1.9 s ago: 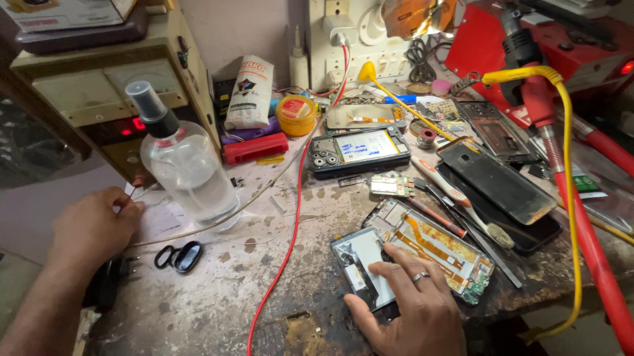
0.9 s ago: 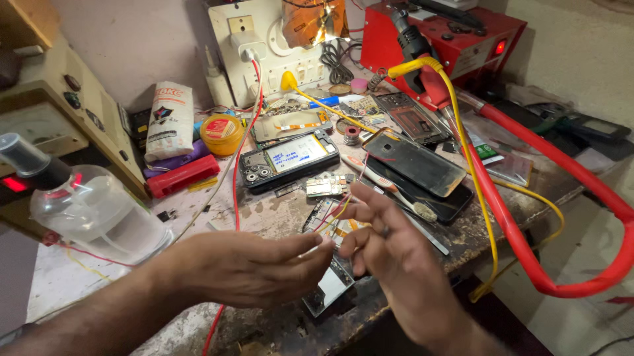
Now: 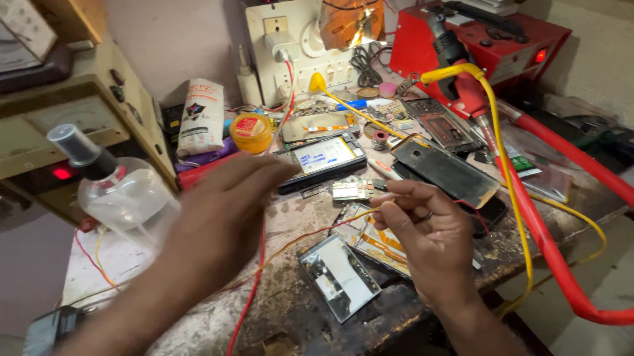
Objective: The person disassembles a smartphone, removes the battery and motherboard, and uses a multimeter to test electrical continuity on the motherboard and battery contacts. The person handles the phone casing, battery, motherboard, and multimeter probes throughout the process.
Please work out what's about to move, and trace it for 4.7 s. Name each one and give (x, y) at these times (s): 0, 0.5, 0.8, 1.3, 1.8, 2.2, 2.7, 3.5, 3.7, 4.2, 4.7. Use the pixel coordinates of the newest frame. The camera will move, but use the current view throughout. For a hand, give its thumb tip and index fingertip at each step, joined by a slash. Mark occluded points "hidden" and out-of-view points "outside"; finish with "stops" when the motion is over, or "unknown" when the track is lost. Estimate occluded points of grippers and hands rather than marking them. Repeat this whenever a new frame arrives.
thin red test lead wire: (312, 233) (389, 233) (404, 294) (351, 295) (338, 253) (336, 250) (327, 255) (329, 234) (329, 236) (332, 242) (329, 244)
thin yellow test lead wire: (302, 239) (117, 316) (91, 307) (88, 286) (84, 281) (85, 270) (82, 269) (95, 262) stops
flat grey phone battery: (339, 277) (339, 277) (339, 277) (317, 271) (295, 252) stops
left hand: (278, 205)/(299, 162) (341, 224)/(349, 236) (286, 214)/(288, 224) (266, 235)/(268, 234) (253, 249)/(260, 250) (264, 231)/(268, 228) (260, 235)/(265, 230) (264, 235)/(266, 234) (266, 237)/(268, 233) (270, 227)/(267, 231) (272, 230)/(268, 232)
right hand: (386, 207)/(387, 185) (411, 219)/(412, 210) (379, 232)/(381, 218) (312, 295)/(325, 254) (316, 243)/(311, 235) (302, 251)/(300, 231) (290, 248)/(288, 235) (305, 228)/(305, 219) (304, 231)/(305, 221) stops

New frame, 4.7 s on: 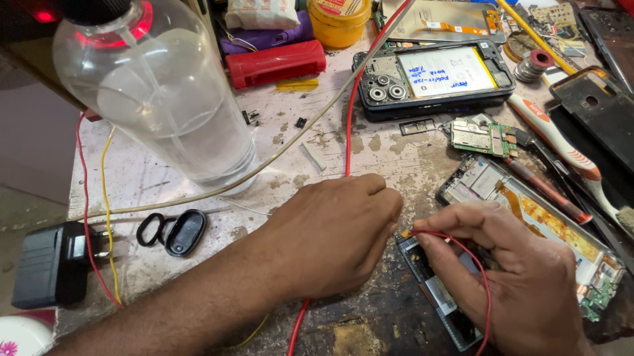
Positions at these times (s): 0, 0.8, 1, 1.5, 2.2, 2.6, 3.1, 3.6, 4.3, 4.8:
thin red test lead wire: (483, 275) (526, 258) (562, 253) (525, 268) (499, 269) (490, 274) (491, 272) (483, 276) (479, 278) (478, 276)
left hand: (388, 226)/(375, 222) (397, 197)/(420, 183) (405, 219)/(424, 216) (427, 232)/(415, 222) (373, 232)/(377, 225) (370, 224)/(379, 215) (376, 227)/(380, 218) (378, 229)/(380, 220) (388, 231)/(379, 224) (398, 233)/(386, 224)
right hand: (429, 241)/(438, 221) (451, 225)/(448, 212) (458, 220)/(456, 205) (449, 232)/(453, 212) (447, 234)/(442, 215) (439, 239)/(438, 219) (433, 240)/(438, 218) (431, 244)/(435, 224) (433, 247)/(432, 235) (430, 243)/(433, 229)

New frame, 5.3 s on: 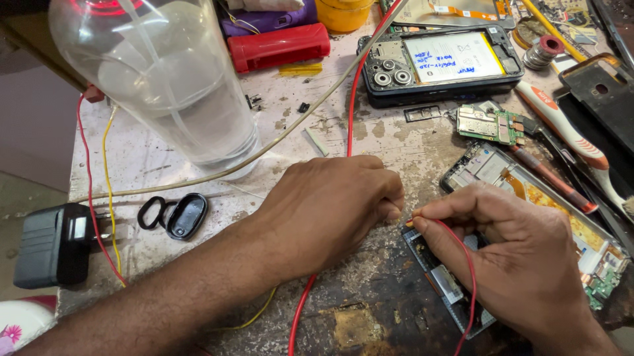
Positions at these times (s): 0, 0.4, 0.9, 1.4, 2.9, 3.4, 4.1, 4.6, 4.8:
thin red test lead wire: (470, 261) (470, 263) (467, 263) (463, 265) (447, 267) (433, 250) (423, 239) (453, 271) (453, 269)
thin yellow test lead wire: (111, 212) (110, 212) (111, 214) (110, 214) (104, 213) (102, 197) (99, 193) (97, 221) (98, 219)
left hand: (393, 215)/(384, 209) (395, 217)/(385, 211) (395, 218)/(383, 211) (392, 219)/(383, 212) (391, 227)/(387, 220) (387, 227)/(388, 220) (388, 226)/(387, 219) (394, 232)/(387, 222) (394, 232)/(385, 222)
right hand: (425, 228)/(427, 215) (426, 231)/(431, 216) (423, 231)/(428, 215) (419, 232)/(426, 216) (419, 239)/(422, 222) (414, 231)/(417, 226) (414, 223)/(414, 221) (418, 240)/(422, 225) (418, 241)/(423, 226)

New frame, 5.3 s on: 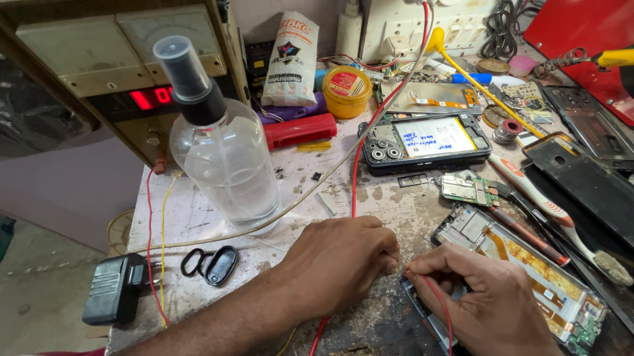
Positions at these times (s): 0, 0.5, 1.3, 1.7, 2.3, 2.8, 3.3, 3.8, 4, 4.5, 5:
thin red test lead wire: (443, 303) (439, 303) (423, 287) (425, 286) (437, 303) (440, 304) (428, 289) (428, 290) (431, 292) (443, 303) (445, 307)
thin yellow test lead wire: (162, 255) (162, 255) (163, 239) (163, 240) (163, 253) (162, 255) (161, 241) (161, 241) (161, 241) (160, 260) (163, 259)

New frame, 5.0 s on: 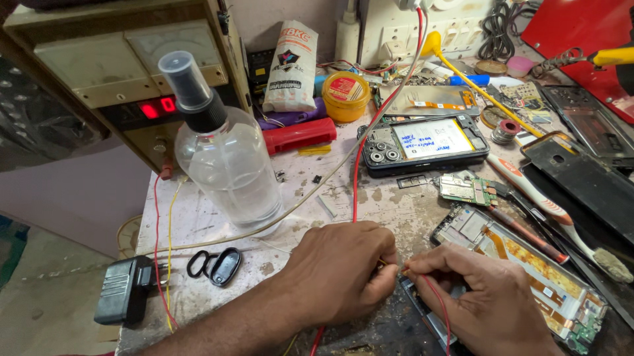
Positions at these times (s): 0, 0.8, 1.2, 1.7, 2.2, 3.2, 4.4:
thin red test lead wire: (441, 303) (440, 303) (437, 303) (430, 294) (423, 287) (166, 229) (428, 292)
thin yellow test lead wire: (169, 257) (168, 259) (167, 259) (166, 243) stops

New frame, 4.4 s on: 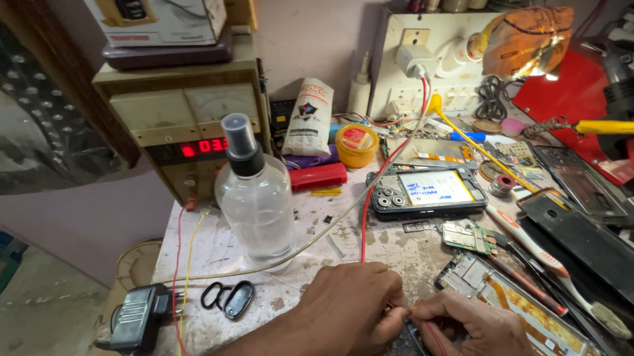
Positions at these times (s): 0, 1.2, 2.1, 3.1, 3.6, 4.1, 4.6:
thin red test lead wire: (436, 338) (442, 352) (443, 354) stops
thin yellow test lead wire: (187, 275) (187, 288) stops
right hand: (422, 319)/(423, 310) (421, 326)/(420, 311) (420, 328)/(421, 314) stops

